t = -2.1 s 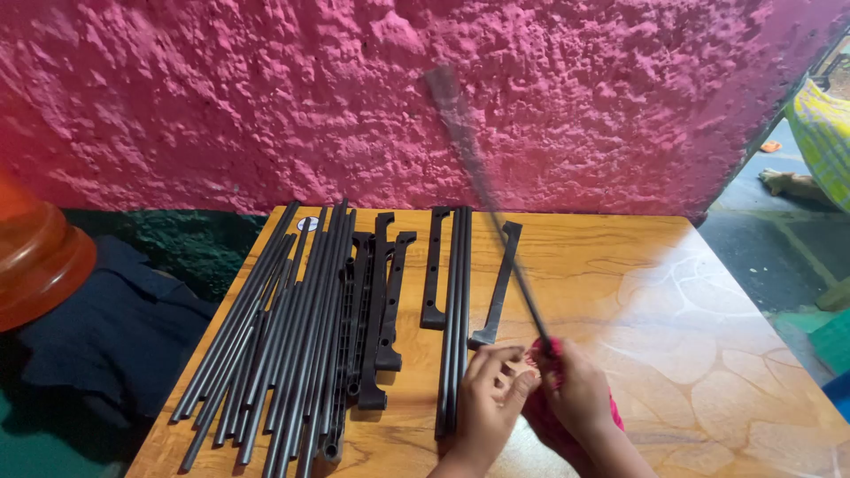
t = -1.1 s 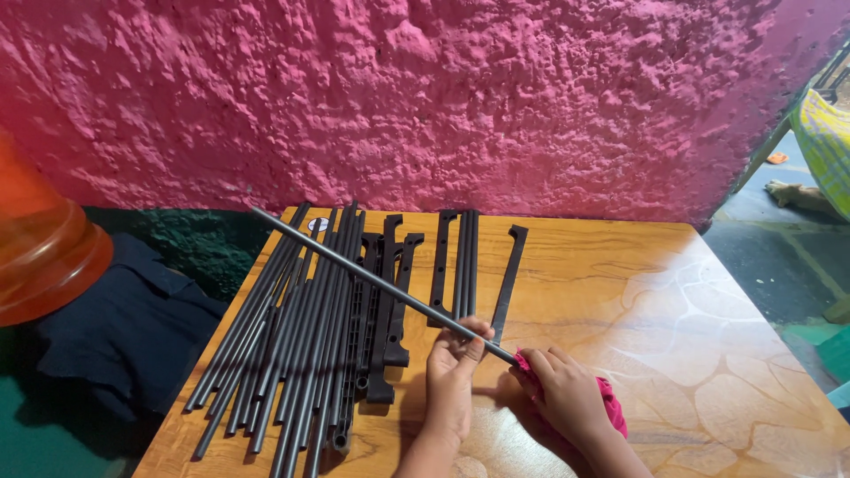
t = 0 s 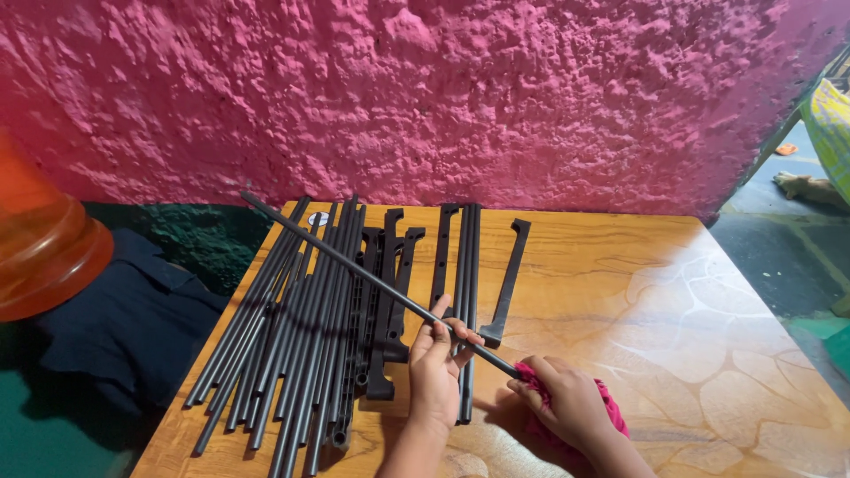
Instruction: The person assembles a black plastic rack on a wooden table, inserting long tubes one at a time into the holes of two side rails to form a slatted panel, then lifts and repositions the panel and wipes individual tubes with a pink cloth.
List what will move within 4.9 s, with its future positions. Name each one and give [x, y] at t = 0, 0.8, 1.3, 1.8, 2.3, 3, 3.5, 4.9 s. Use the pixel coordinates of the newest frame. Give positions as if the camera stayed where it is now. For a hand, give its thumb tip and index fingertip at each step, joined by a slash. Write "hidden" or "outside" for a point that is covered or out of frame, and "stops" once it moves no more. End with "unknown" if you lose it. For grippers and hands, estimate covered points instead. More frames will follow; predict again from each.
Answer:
pink cloth: [600, 406] [544, 398] [521, 408] [537, 412] [555, 416] [628, 392] [686, 396] [718, 385]
long black tube: [385, 288] [446, 260] [530, 297] [581, 310] [596, 340] [555, 400] [468, 382] [691, 320]
left hand: [440, 321]/[451, 298] [456, 321]/[480, 309] [484, 341]/[525, 317] [522, 370]/[577, 374] [557, 477]/[519, 457] [409, 452]/[392, 466] [288, 426]/[288, 452] [485, 390]/[473, 349]
right hand: [514, 384]/[523, 369] [528, 397]/[536, 373] [486, 433]/[486, 408] [530, 413]/[535, 403] [552, 380]/[551, 390] [651, 340]/[639, 350] [752, 349]/[725, 354] [616, 356]/[608, 362]

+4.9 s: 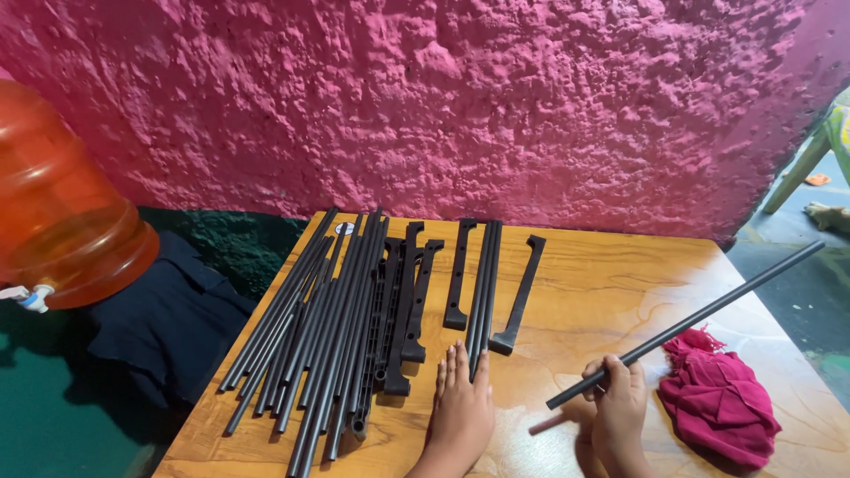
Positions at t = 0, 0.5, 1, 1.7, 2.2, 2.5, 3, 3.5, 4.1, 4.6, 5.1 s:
long black tube: [685, 325] [667, 332] [745, 352] [714, 279] [678, 274] [676, 286] [649, 301] [662, 336] [649, 333] [597, 308] [593, 315]
long black tube: [474, 319] [473, 324] [517, 328] [548, 386] [536, 349] stops
long black tube: [481, 319] [481, 326] [523, 352] [555, 398] [544, 360] stops
long black tube: [487, 319] [487, 327] [530, 355] [542, 406] [539, 396] stops
black plastic side rail with holes: [458, 274] [458, 274] [458, 274] [458, 274] [458, 274] [461, 262] [471, 277] [503, 287] [520, 297] [475, 261] [487, 269]
left hand: [490, 384]/[481, 345] [465, 371]/[453, 360] [463, 422]/[464, 393] [492, 462]/[476, 411] [500, 334]/[485, 311] [470, 316]/[453, 285] [477, 326]/[450, 293] [491, 344]/[478, 311] [506, 349]/[495, 321] [478, 326]/[458, 296] [470, 302]/[472, 305]
right hand: [614, 358]/[607, 364] [604, 358]/[597, 366] [680, 363]/[673, 369] [623, 312]/[618, 317] [595, 314]/[594, 323] [600, 312]/[601, 322] [583, 319]/[584, 321] [596, 320]/[599, 316] [599, 327]/[598, 326] [518, 299]/[516, 301] [525, 307]/[524, 310]

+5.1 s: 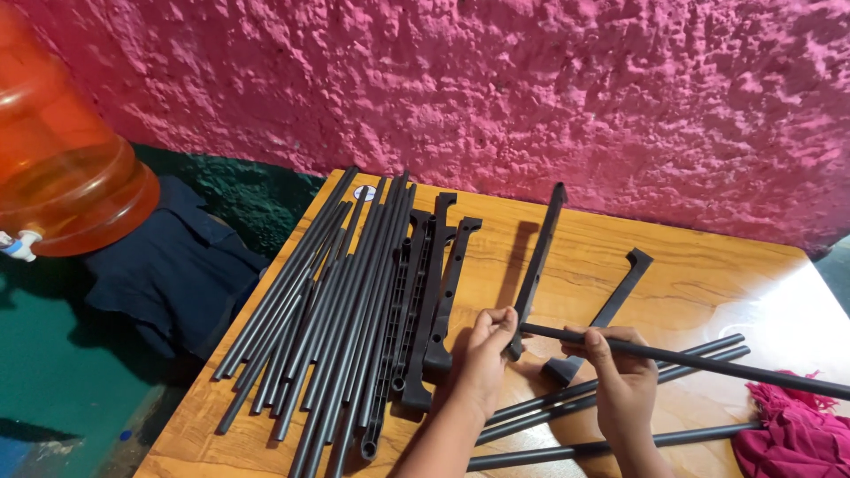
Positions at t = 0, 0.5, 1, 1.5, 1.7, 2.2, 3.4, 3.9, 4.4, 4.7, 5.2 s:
long black tube: [688, 360] [681, 390] [695, 379] [689, 371] [683, 371] [669, 225] [594, 256] [643, 318] [706, 394] [703, 416] [703, 414]
long black tube: [598, 384] [598, 384] [598, 384] [598, 384] [598, 384] [598, 384] [655, 367] [704, 383] [706, 396] [709, 404] [703, 419]
black plastic side rail with holes: [537, 270] [521, 246] [525, 238] [489, 243] [485, 243] [428, 254] [418, 252] [492, 247] [515, 252] [531, 258] [527, 267]
left hand: [518, 315]/[518, 316] [498, 313]/[520, 302] [510, 314]/[533, 310] [493, 299]/[501, 313] [482, 298]/[498, 304] [438, 287]/[455, 283] [445, 288]/[441, 263] [498, 307]/[503, 292] [514, 317]/[520, 299] [519, 326]/[523, 301] [516, 316]/[531, 310]
right hand: [592, 334]/[588, 336] [565, 351]/[566, 350] [582, 344]/[581, 348] [562, 349]/[557, 347] [573, 350]/[563, 342] [520, 392]/[523, 384] [556, 377]/[538, 365] [597, 357]/[583, 332] [588, 358]/[571, 334] [596, 357]/[575, 330] [587, 364]/[566, 329]

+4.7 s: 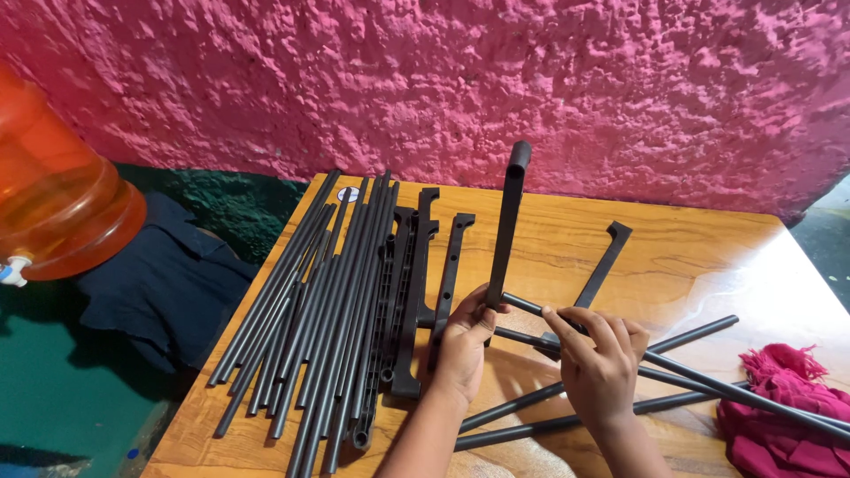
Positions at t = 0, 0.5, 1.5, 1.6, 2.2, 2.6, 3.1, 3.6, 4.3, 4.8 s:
long black tube: [675, 380] [672, 377] [695, 364] [695, 329] [623, 275] [583, 247] [580, 291] [595, 307] [711, 220] [748, 210]
long black tube: [677, 368] [673, 382] [692, 322] [691, 286] [634, 233] [585, 207] [591, 252] [611, 272] [686, 170] [729, 175]
long black tube: [598, 374] [598, 374] [598, 374] [598, 374] [598, 374] [598, 374] [598, 374] [598, 374] [669, 345] [641, 387]
black plastic side rail with holes: [503, 244] [499, 252] [467, 260] [447, 257] [417, 244] [423, 247] [463, 241] [487, 244] [436, 288] [469, 328]
black plastic side rail: [591, 285] [591, 285] [591, 285] [591, 285] [592, 298] [669, 309] outside [787, 433] stops
left hand: [498, 310]/[500, 287] [493, 301]/[507, 294] [469, 307]/[486, 302] [461, 302]/[476, 294] [430, 290]/[444, 281] [437, 292]/[449, 283] [457, 294]/[468, 290] [471, 295]/[480, 293] [461, 300]/[470, 299] [513, 331]/[511, 318]
right hand: [570, 333]/[548, 309] [562, 340]/[539, 309] [531, 309]/[513, 299] [529, 309]/[511, 300] [558, 362]/[555, 338] [639, 393]/[636, 372] outside [655, 458]/[654, 431] [600, 387]/[569, 367] [628, 393]/[612, 382]

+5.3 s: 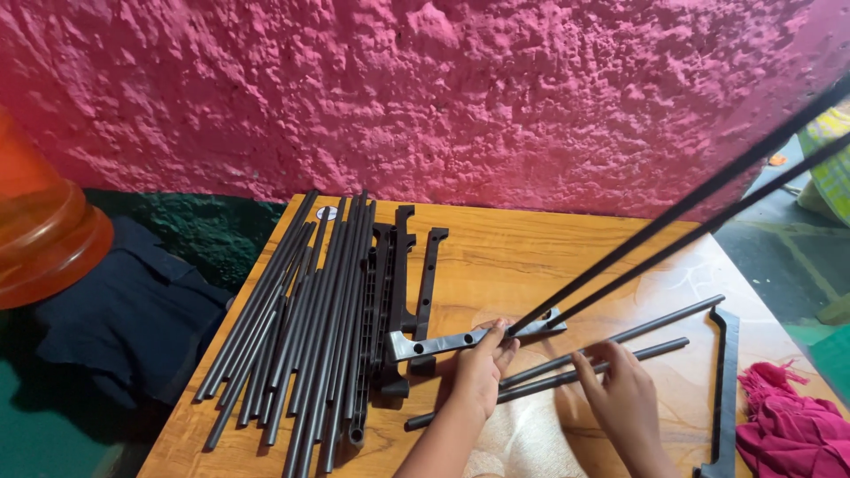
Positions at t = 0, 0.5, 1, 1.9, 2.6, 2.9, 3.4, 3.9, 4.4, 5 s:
long black tube: [699, 231] [696, 187] [660, 141] [647, 151] [654, 144] [630, 139] [638, 132] [652, 130] [632, 138] [639, 141]
long black tube: [680, 208] [670, 155] [613, 156] [612, 160] [622, 153] [603, 150] [613, 149] [627, 143] [609, 147] [614, 150]
long black tube: [604, 345] [609, 337] [609, 337] [599, 346] [620, 327] [676, 321] [653, 202] [611, 152] [587, 161] [591, 158]
black plastic side rail with holes: [478, 337] [501, 314] [519, 318] [522, 321] [519, 321] stops
left hand: [500, 323]/[506, 323] [483, 335]/[482, 298] [495, 336]/[491, 322] [506, 347]/[500, 335] [499, 354]/[500, 331] [500, 351]/[494, 316] [500, 350]/[492, 316] [504, 343]/[502, 322] stops
right hand: [574, 356]/[588, 355] [588, 277]/[593, 280] [579, 269]/[577, 265] [551, 350]/[570, 361] [618, 336]/[604, 329] [603, 320]/[609, 314] [543, 289]/[549, 277] [523, 300]/[532, 271] [516, 302]/[515, 293] [512, 320]/[515, 308]

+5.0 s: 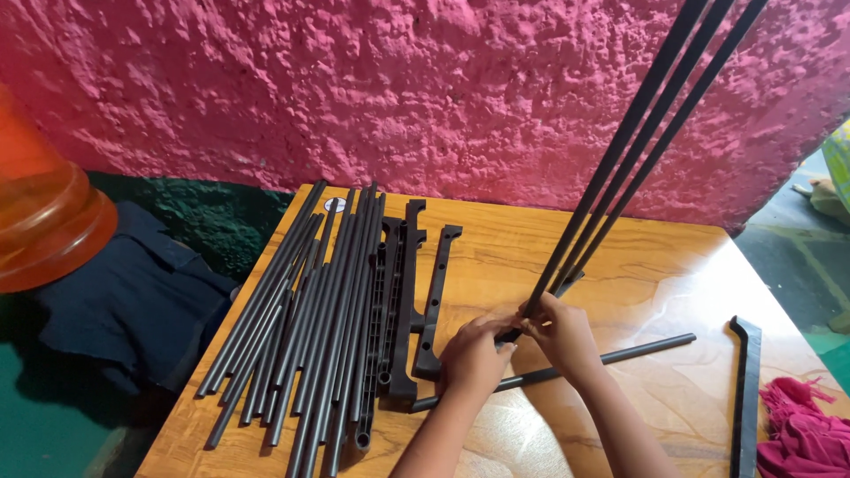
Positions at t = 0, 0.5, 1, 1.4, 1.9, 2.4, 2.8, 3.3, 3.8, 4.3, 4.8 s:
long black tube: [664, 141] [666, 142] [660, 136] [670, 137] [674, 146] [729, 234] [722, 327] [718, 391] [727, 396] [725, 380] [681, 240]
long black tube: [637, 149] [643, 146] [628, 147] [640, 149] [663, 159] [721, 211] [713, 361] [680, 413] [676, 414] [683, 402] [676, 287]
long black tube: [612, 157] [623, 158] [605, 161] [619, 164] [646, 173] [707, 219] [678, 394] [623, 428] [620, 424] [623, 415] [667, 339]
long black tube: [554, 372] [554, 372] [573, 409] [604, 422] [615, 404] [709, 400] [679, 438] [595, 469] [583, 460] [556, 464] [663, 433]
black plastic side rail with holes: [523, 323] [524, 324] [523, 328] [524, 330] [520, 331] [528, 327] [531, 324] [534, 322] [534, 320] [524, 305] [488, 247]
left hand: [511, 348]/[512, 323] [509, 349]/[510, 328] [504, 354]/[506, 335] [504, 354]/[505, 334] [484, 306]/[503, 312] [510, 330]/[513, 345] [507, 347]/[517, 340] [498, 343]/[516, 337] [503, 324]/[506, 315] [489, 326]/[506, 323] [468, 303]/[477, 278]
right hand: [522, 322]/[526, 310] [519, 319]/[526, 308] [523, 396]/[523, 385] [558, 407]/[588, 375] [600, 391]/[594, 411] [572, 359]/[570, 363] [567, 378]/[562, 379] [544, 399]/[548, 403] [541, 404]/[544, 405] [524, 409]/[532, 411] [541, 340]/[540, 348]

